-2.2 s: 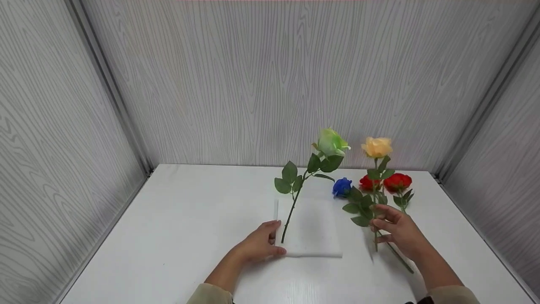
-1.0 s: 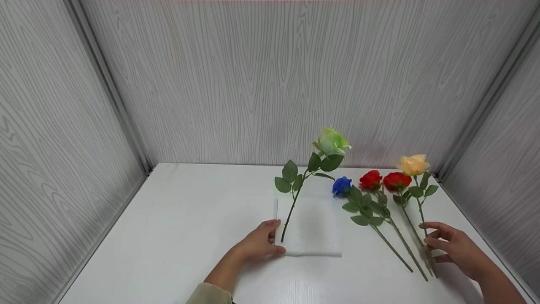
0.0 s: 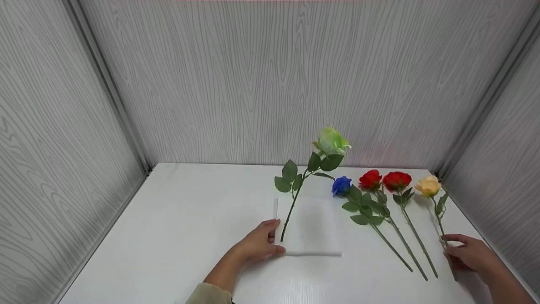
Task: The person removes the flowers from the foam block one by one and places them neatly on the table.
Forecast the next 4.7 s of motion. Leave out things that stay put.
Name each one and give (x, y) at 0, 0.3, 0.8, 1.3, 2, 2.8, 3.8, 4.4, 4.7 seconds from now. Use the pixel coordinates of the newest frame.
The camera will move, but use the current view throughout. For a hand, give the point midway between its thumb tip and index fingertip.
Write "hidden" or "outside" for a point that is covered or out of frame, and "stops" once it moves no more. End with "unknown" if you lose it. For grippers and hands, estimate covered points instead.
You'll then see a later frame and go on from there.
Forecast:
pale green artificial rose: (304, 177) (304, 177) (304, 177) (304, 177) (304, 177) (304, 177) (314, 175) (313, 170) (321, 169)

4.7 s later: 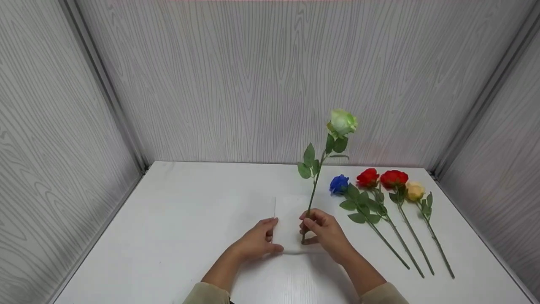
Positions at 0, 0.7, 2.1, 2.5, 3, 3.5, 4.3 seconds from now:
pale green artificial rose: (320, 168) (345, 173) (383, 183) (389, 192) (388, 205) (384, 214) (379, 220)
right hand: (297, 216) (328, 222) (373, 229) (385, 234) (396, 242) stops

